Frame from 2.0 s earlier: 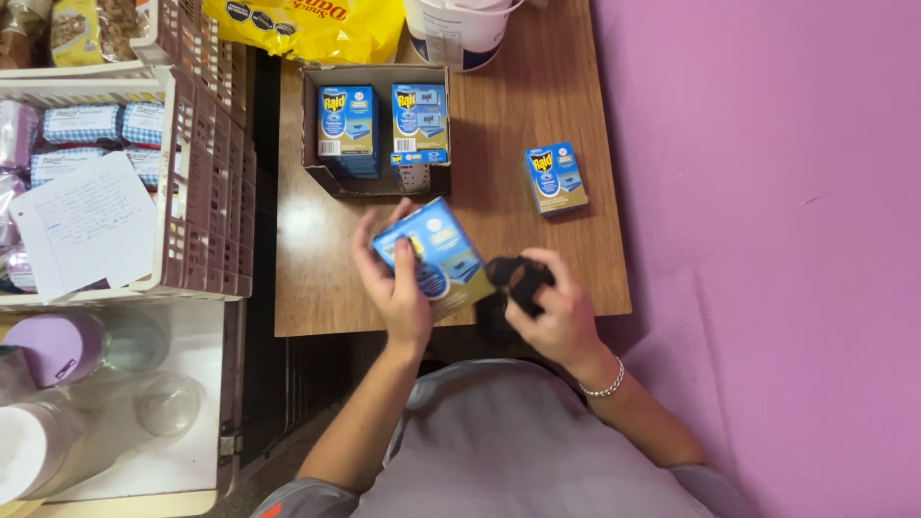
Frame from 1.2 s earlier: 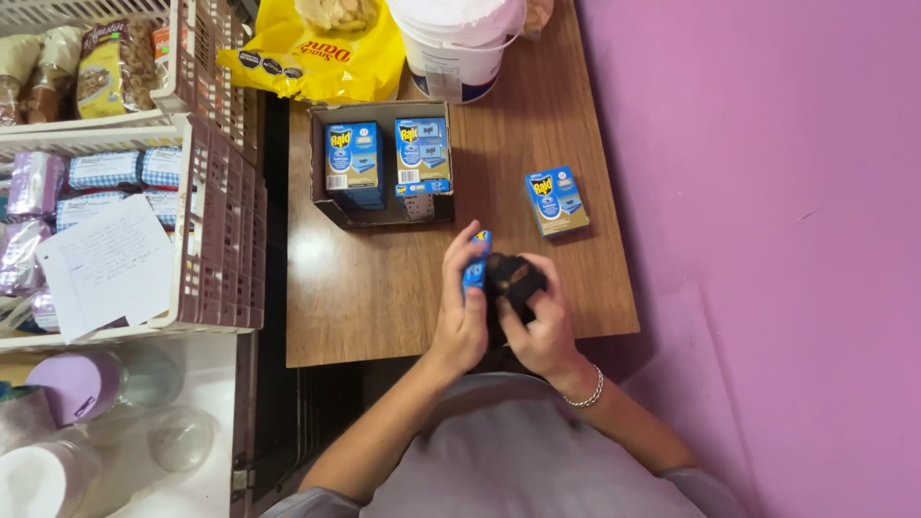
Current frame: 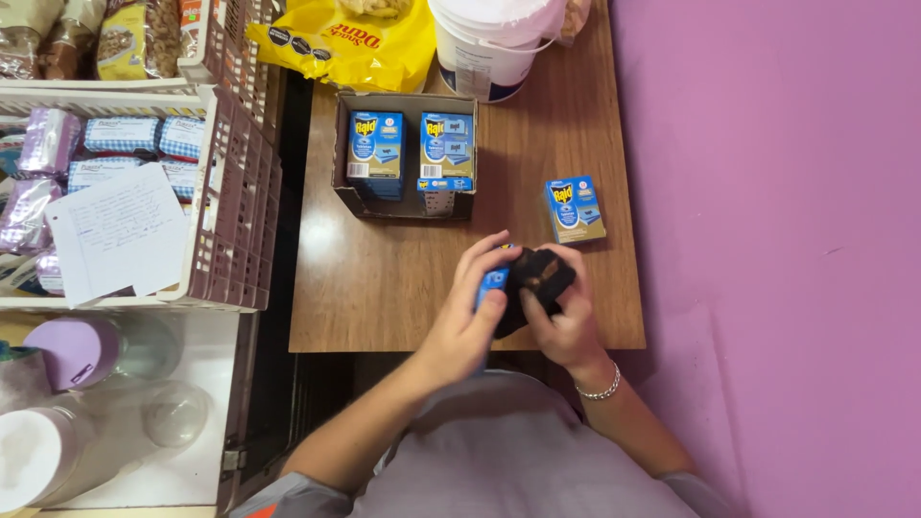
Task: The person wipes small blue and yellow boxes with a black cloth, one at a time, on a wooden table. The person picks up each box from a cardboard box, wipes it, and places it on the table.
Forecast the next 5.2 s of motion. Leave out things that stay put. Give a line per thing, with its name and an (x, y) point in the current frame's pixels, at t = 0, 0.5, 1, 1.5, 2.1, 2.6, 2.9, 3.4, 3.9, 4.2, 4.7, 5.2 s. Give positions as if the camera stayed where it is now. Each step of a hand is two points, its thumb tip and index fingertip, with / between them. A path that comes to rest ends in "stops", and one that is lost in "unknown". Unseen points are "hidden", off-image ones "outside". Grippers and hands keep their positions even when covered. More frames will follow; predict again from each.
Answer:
black cloth: (537, 281) (489, 307) (538, 302) (549, 280) (539, 297) (518, 308) (524, 307) (491, 321) (514, 284) (488, 315) (526, 280) (541, 333)
small blue and yellow Raid box: (495, 281) (443, 272) (487, 265) (487, 270) (468, 303) (442, 275) (440, 279) (432, 258) (437, 264) (455, 254) (485, 287) (515, 247)
left hand: (496, 290)/(515, 252) (440, 246)/(413, 204) (484, 273)/(427, 198) (439, 285)/(491, 209) (470, 262)/(475, 245) (410, 236)/(427, 197) (389, 245)/(406, 216) (374, 230)/(387, 211) (380, 227)/(406, 214) (424, 250)/(444, 221) (507, 284)/(497, 243) (511, 216)/(509, 205)
right hand: (526, 290)/(528, 269) (463, 338)/(483, 312) (537, 296)/(534, 273) (534, 290)/(539, 280) (529, 303)/(531, 299) (515, 316)/(516, 316) (511, 319)/(516, 285) (479, 339)/(496, 296) (512, 301)/(511, 293) (485, 329)/(480, 323) (516, 284)/(525, 268) (552, 331)/(554, 323)

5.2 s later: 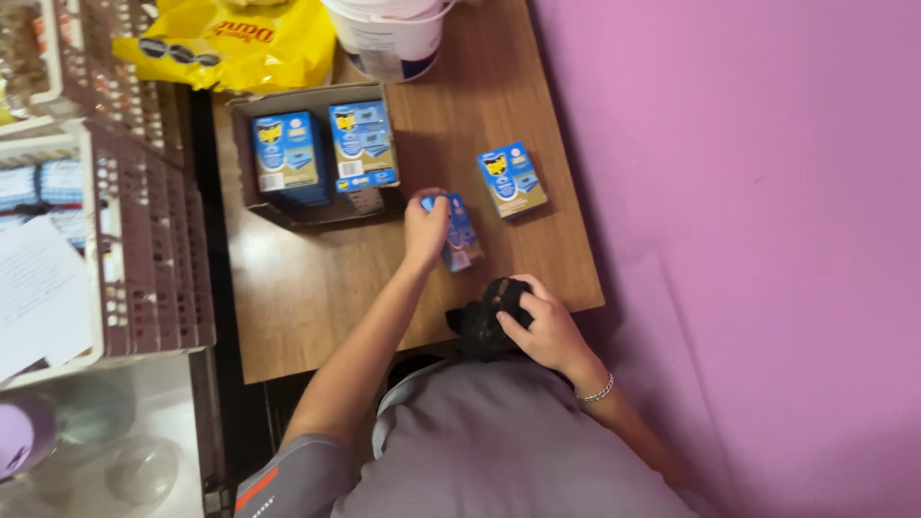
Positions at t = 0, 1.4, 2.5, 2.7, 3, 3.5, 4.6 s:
black cloth: (491, 317) (495, 296) (490, 267) (461, 292) (420, 322) (433, 303) (462, 268)
small blue and yellow Raid box: (456, 232) (477, 201) stops
small blue and yellow Raid box: (285, 151) (281, 146) (427, 255) (406, 284) (391, 278) (402, 281) (400, 296)
left hand: (446, 200)/(442, 189) (321, 183)/(261, 156) (398, 306)/(387, 267) (408, 343)/(403, 264) (367, 293)/(391, 248) (380, 283)/(414, 269) (375, 294)/(414, 279)
right hand: (501, 313)/(503, 303) (497, 291)/(498, 281) (475, 287)/(483, 247) (447, 319)/(452, 273) (401, 348)/(406, 304) (430, 323)/(437, 307) (457, 289)/(468, 278)

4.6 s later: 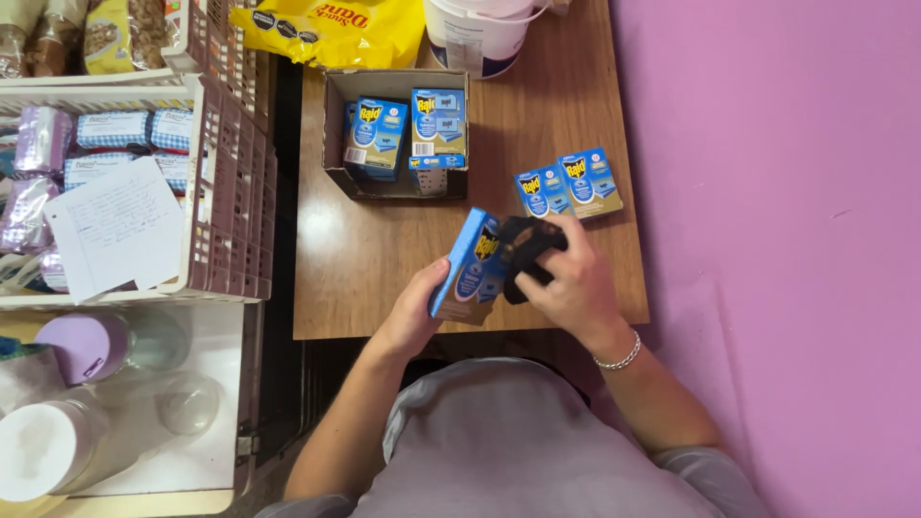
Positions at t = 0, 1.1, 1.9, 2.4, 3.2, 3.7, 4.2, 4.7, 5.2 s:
black cloth: (528, 253) (496, 308) (537, 257) (530, 262) (515, 252) (512, 299) (534, 282) (518, 321) (522, 318)
small blue and yellow Raid box: (471, 268) (468, 236) (464, 273) (463, 276) (462, 263) (453, 279) (480, 327) (468, 303) (476, 313)
left hand: (447, 263)/(483, 256) (440, 240)/(461, 210) (454, 273)/(451, 217) (451, 242)/(471, 240) (446, 229)/(464, 225) (434, 222)/(453, 266) (487, 268)/(476, 311) (462, 247)/(466, 292) (464, 260)/(470, 298)
right hand: (520, 273)/(533, 263) (496, 324)/(504, 310) (535, 267)/(538, 257) (526, 274)/(530, 260) (505, 280)/(517, 267) (505, 323)/(508, 291) (526, 305)/(538, 296) (513, 343)/(526, 338) (512, 343)/(524, 330)

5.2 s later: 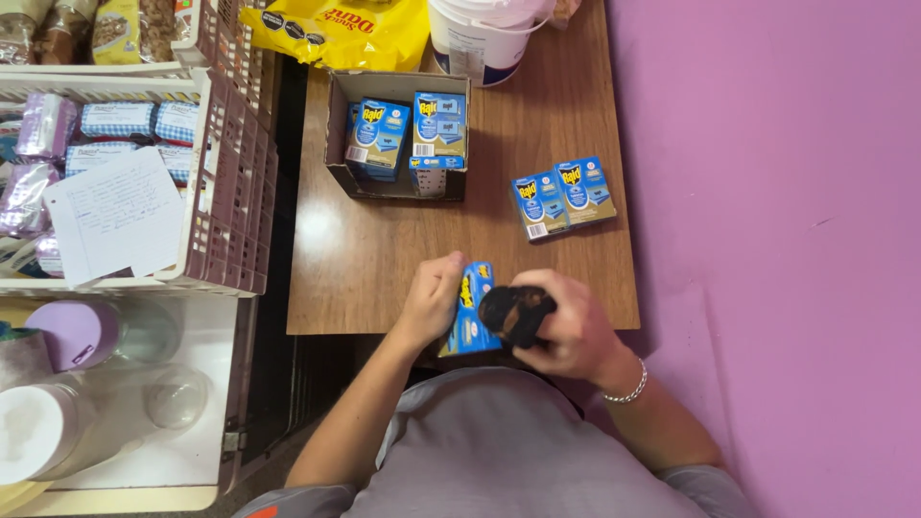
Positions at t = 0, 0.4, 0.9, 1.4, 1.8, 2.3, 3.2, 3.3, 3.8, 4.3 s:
black cloth: (515, 314) (519, 306) (504, 280) (531, 270) (524, 278) (519, 271) (545, 246) (530, 261) (527, 267) (500, 293)
small blue and yellow Raid box: (471, 309) (468, 314) (479, 333) (499, 284) (479, 250) (451, 244) (502, 268) (493, 249) (501, 251) (480, 231)
left hand: (460, 256)/(465, 294) (469, 264)/(467, 302) (484, 281)/(485, 261) (445, 258)/(482, 240) (466, 250)/(463, 235) (509, 276)/(398, 218) (505, 277)/(509, 246) (490, 262)/(501, 236) (492, 254)/(515, 240) (459, 230)/(491, 225)
right hand: (505, 338)/(517, 326) (506, 333)/(513, 319) (485, 343)/(485, 281) (506, 296)/(524, 239) (504, 276)/(522, 246) (490, 286)/(508, 261) (527, 247)/(540, 238) (515, 260)/(527, 251) (512, 260)/(521, 255) (480, 296)/(488, 289)

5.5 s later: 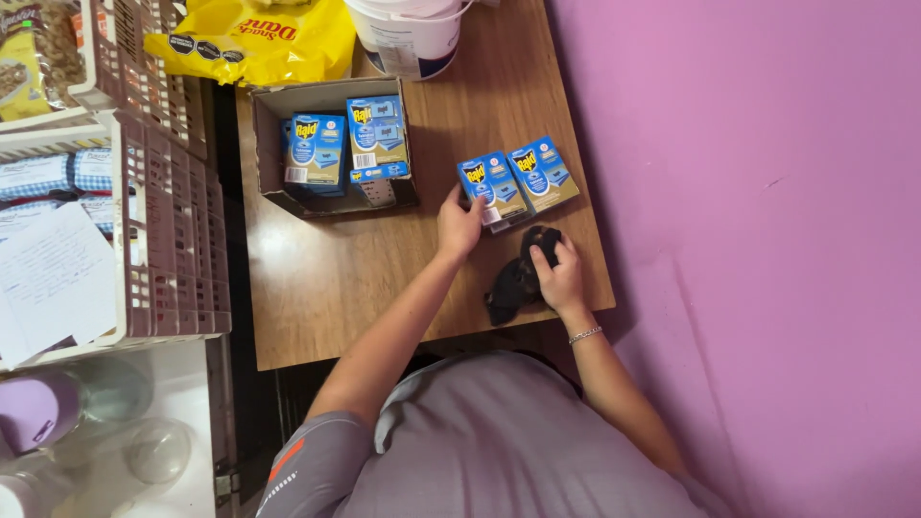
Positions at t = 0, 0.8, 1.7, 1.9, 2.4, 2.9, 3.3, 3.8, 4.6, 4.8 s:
black cloth: (524, 272) (522, 271) (522, 274) (521, 275) (513, 278) (486, 304) (489, 285) (492, 285) (483, 282) (475, 290)
small blue and yellow Raid box: (315, 150) (315, 150) (302, 122) (311, 138) (428, 268) (435, 304) (433, 320) (435, 313) (424, 323) (413, 332)
left hand: (486, 197)/(467, 186) (486, 216)/(470, 201) (327, 151)/(269, 119) (340, 170)/(281, 127) (435, 315)/(413, 243) (447, 357)/(436, 273) (442, 364)/(438, 285) (445, 359)/(437, 277) (433, 371)/(434, 286) (410, 377)/(431, 294)
right hand: (531, 248)/(536, 240) (531, 246)/(536, 238) (532, 245)/(536, 235) (534, 246)/(538, 236) (522, 262)/(522, 250) (471, 332)/(477, 308) (481, 302)/(481, 290) (483, 305)/(482, 294) (476, 301)/(472, 289) (466, 299)/(462, 281)

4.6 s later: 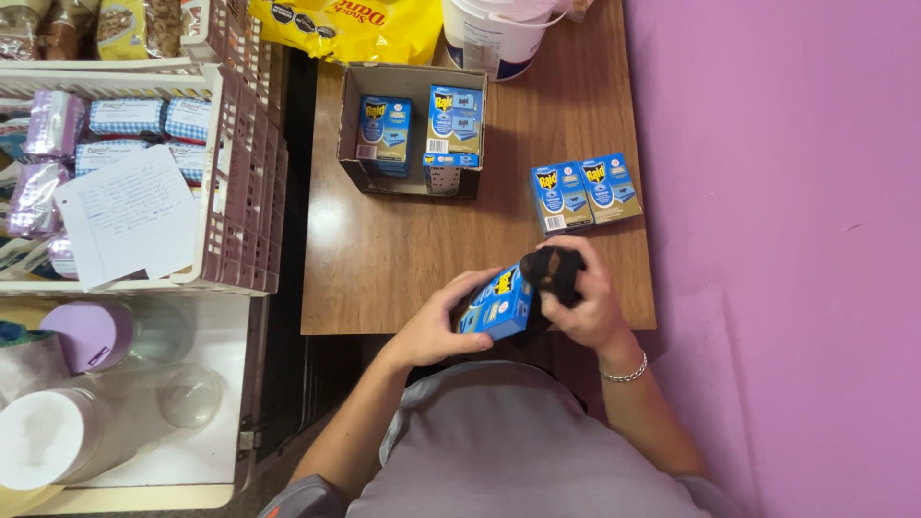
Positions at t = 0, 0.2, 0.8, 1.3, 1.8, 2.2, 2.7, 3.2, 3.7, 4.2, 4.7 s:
black cloth: (553, 275) (545, 280) (473, 327) (458, 310) (417, 314) (419, 318) (429, 293) (382, 341) (412, 321) (487, 312) (527, 307)
small blue and yellow Raid box: (495, 304) (488, 309) (451, 296) (420, 312) (372, 302) (339, 285) (370, 320) (346, 274) (394, 294) (415, 275) (425, 252)
left hand: (496, 352)/(503, 272) (480, 352)/(502, 278) (445, 348)/(452, 261) (433, 338)/(412, 281) (374, 274)/(377, 284) (332, 258)/(361, 254) (356, 280)/(407, 269) (297, 276)/(368, 251) (365, 275)/(413, 271) (410, 243)/(411, 251) (418, 197)/(415, 177)
right hand: (543, 292)/(541, 280) (535, 288)/(534, 270) (456, 303)/(457, 291) (448, 308)/(455, 291) (404, 331)/(410, 321) (406, 335)/(409, 326) (415, 304)/(426, 290) (370, 347)/(377, 337) (401, 331)/(409, 323) (476, 321)/(486, 318) (518, 317)/(528, 314)

